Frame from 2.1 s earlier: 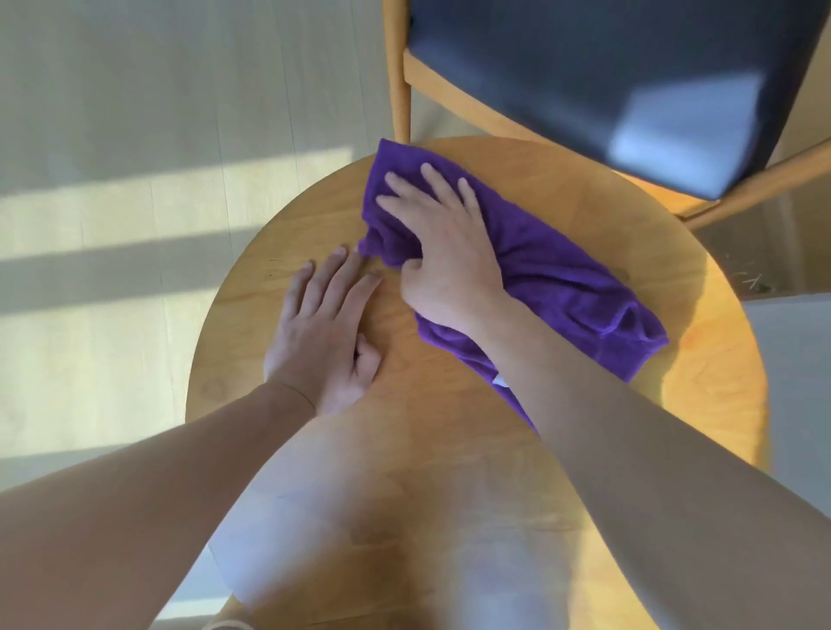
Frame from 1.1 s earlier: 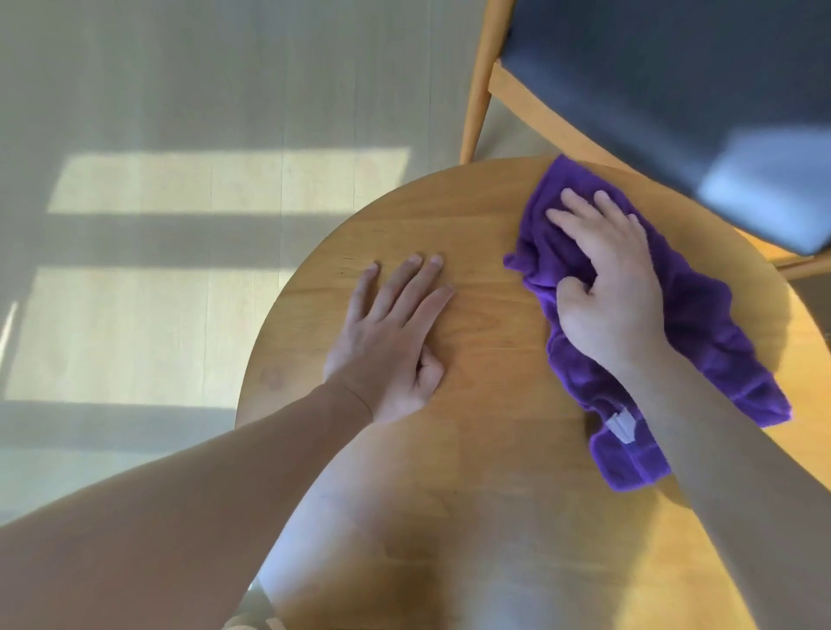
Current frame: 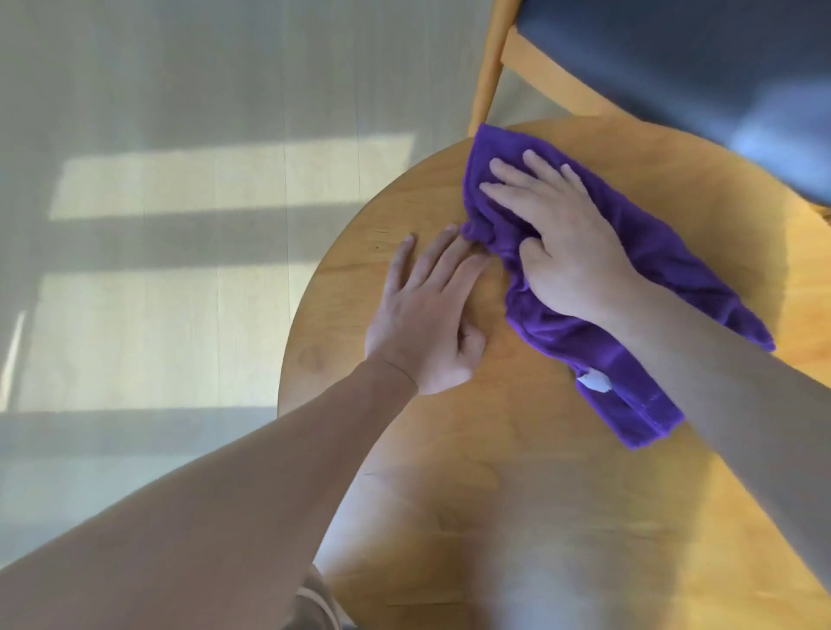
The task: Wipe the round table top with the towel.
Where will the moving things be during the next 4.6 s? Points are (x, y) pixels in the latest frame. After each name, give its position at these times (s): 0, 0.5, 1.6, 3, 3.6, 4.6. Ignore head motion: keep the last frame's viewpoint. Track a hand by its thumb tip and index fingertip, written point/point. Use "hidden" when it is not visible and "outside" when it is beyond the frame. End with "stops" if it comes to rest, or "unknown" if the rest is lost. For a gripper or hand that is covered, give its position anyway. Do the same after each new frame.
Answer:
purple towel: (608, 283) (601, 283) (512, 350) (437, 427) (404, 361) (363, 474)
left hand: (467, 322)/(480, 257) (428, 326)/(455, 283) (410, 138)/(460, 131) (480, 186)/(542, 178) (478, 178)/(538, 178) (470, 274)/(533, 272)
right hand: (538, 241)/(487, 188) (519, 245)/(512, 167) (394, 327)/(406, 246) (349, 348)/(393, 288) (359, 257)/(411, 222) (401, 398)/(458, 459)

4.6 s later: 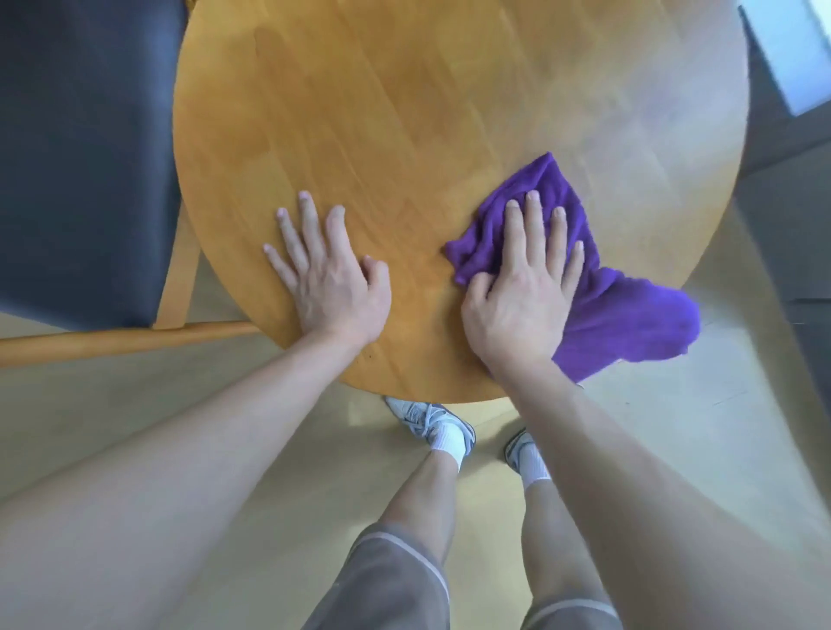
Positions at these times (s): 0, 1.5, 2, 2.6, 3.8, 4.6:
purple towel: (571, 279) (534, 287) (557, 250) (525, 276) (569, 265) (548, 288)
right hand: (489, 276)/(521, 203) (451, 306)/(446, 227) (483, 235)/(491, 162) (490, 254)/(502, 189) (549, 268)/(581, 196) (528, 230)/(591, 173)

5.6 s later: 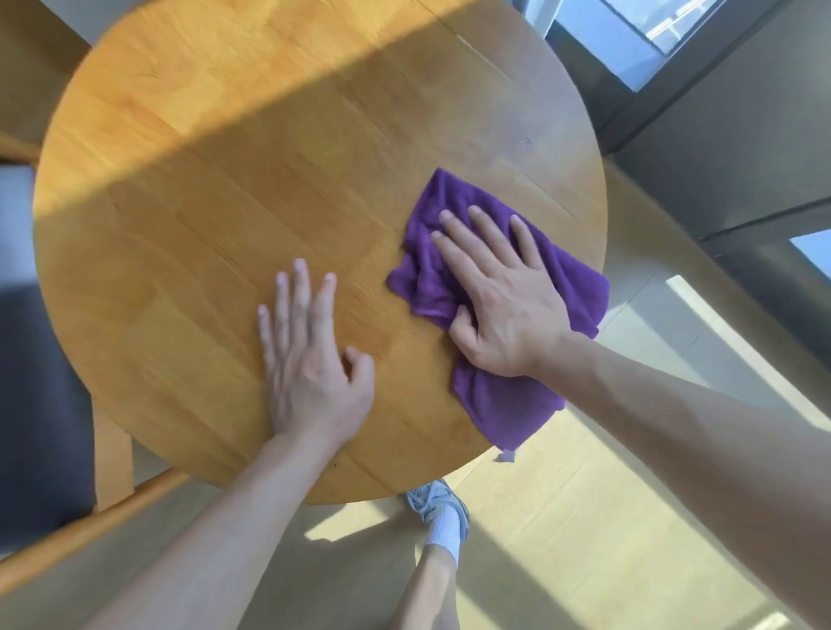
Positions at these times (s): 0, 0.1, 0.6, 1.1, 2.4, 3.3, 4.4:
purple towel: (500, 301) (507, 294) (507, 317) (546, 240) (553, 208) (521, 247) (513, 167)
left hand: (345, 353)/(317, 272) (381, 305)/(363, 219) (393, 295)/(381, 217) (394, 295)/(379, 218) (392, 290)/(379, 215) (387, 295)/(377, 220) (392, 294)/(379, 222)
right hand: (462, 306)/(441, 228) (469, 311)/(433, 241) (464, 291)/(481, 215) (521, 191)/(539, 122) (527, 174)/(540, 101) (494, 218)/(503, 144) (468, 154)/(435, 88)

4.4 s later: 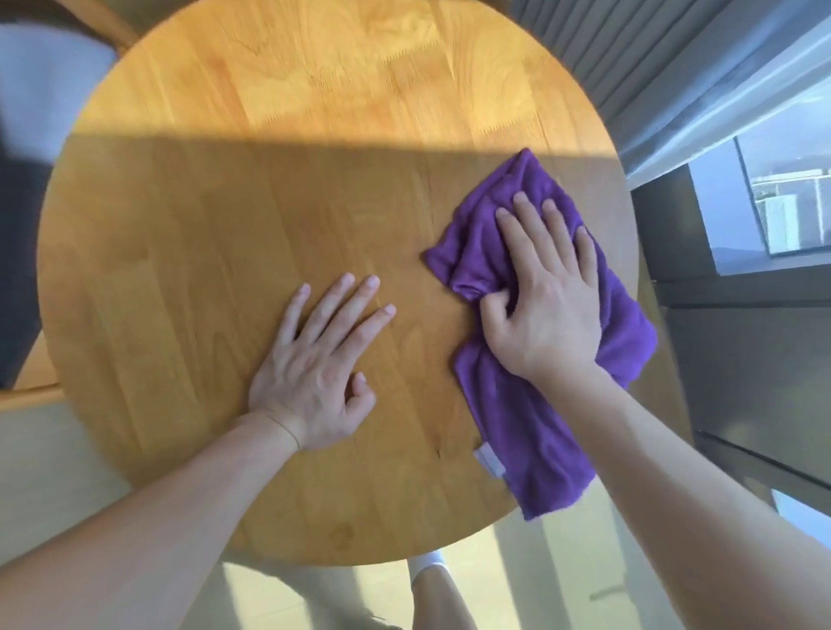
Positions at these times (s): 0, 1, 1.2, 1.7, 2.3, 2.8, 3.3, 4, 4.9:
purple towel: (535, 331) (470, 370) (472, 365) (446, 354) (409, 333) (361, 352) (352, 327) (360, 325) (367, 287)
left hand: (358, 375)/(386, 302) (357, 372)/(367, 293) (357, 368)/(359, 290) (259, 272)/(260, 196) (250, 274)/(261, 199) (251, 280)/(254, 214) (251, 277)/(256, 218) (251, 279)/(250, 198) (257, 278)/(253, 195)
right hand: (501, 292)/(507, 213) (432, 300)/(467, 229) (433, 297)/(470, 225) (421, 280)/(475, 219) (360, 298)/(328, 235) (301, 308)/(292, 234) (283, 279)/(309, 209) (326, 278)/(295, 228) (339, 237)/(335, 162)

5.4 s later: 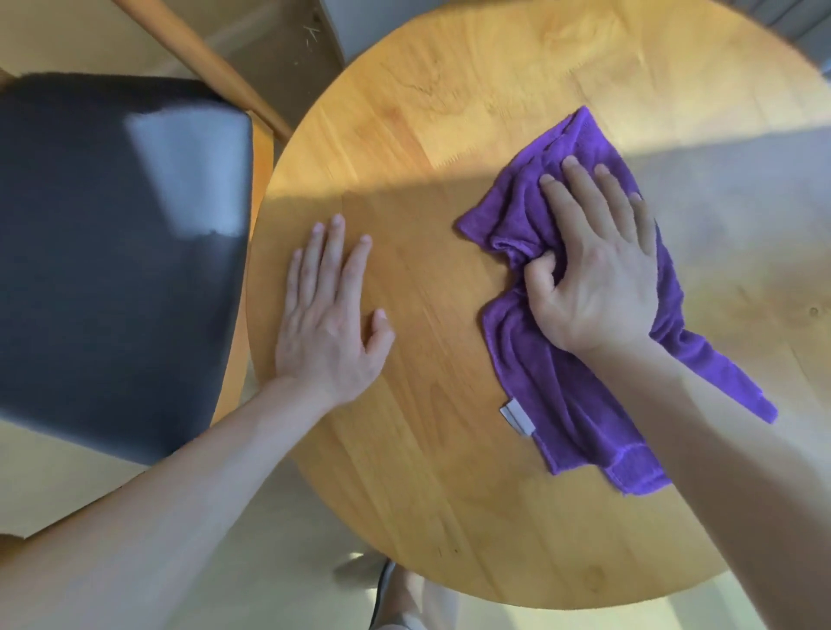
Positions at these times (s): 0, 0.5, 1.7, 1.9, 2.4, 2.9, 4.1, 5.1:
purple towel: (591, 318) (514, 373) (630, 332) (618, 342) (752, 301) (769, 310) (810, 321) (735, 443)
left hand: (373, 309)/(353, 232) (375, 311)/(355, 235) (371, 317)/(355, 241) (411, 286)/(381, 229) (610, 264)/(605, 180) (610, 265)/(605, 178) (609, 265)/(605, 179) (616, 261)/(613, 178)
right hand: (548, 254)/(557, 180) (490, 300)/(461, 258) (636, 261)/(656, 196) (596, 288)/(606, 213) (760, 213)/(820, 136) (727, 270)/(696, 192) (810, 253)/outside (732, 396)/(776, 318)

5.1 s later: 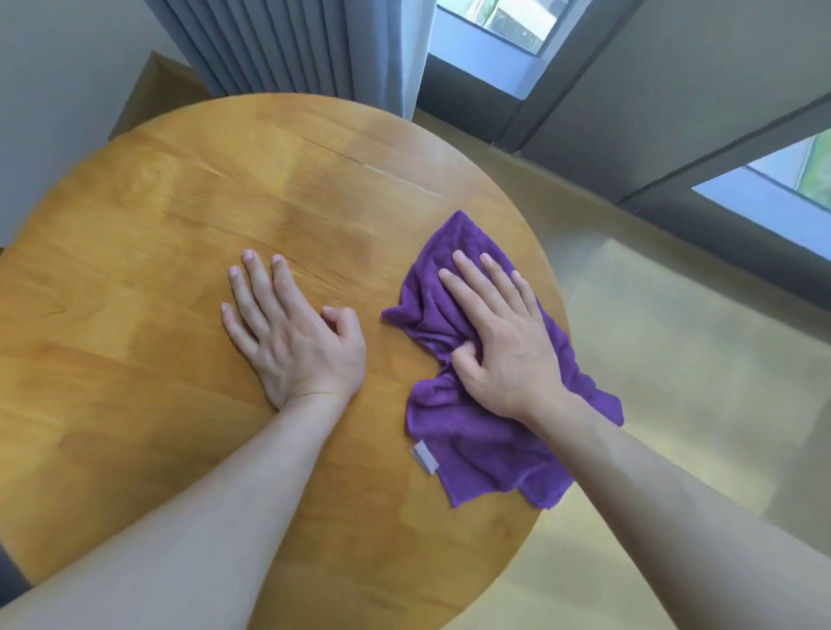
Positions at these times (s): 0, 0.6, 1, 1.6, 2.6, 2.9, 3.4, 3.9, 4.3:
purple towel: (493, 370) (495, 397) (474, 445) (486, 437) (488, 366) (476, 377) (408, 253) (388, 234) (392, 237)
left hand: (324, 314)/(267, 262) (397, 370)/(415, 293) (390, 357)/(402, 289) (390, 365)/(398, 290) (383, 354)/(369, 276) (378, 350)/(356, 277) (367, 341)/(342, 273) (351, 333)/(310, 273) (231, 357)/(172, 326)
right hand: (470, 339)/(450, 268) (466, 350)/(460, 277) (441, 414)/(443, 336) (452, 401)/(490, 331) (453, 314)/(463, 237) (439, 325)/(400, 255) (340, 212)/(292, 135) (316, 194)/(282, 127) (321, 194)/(285, 123)

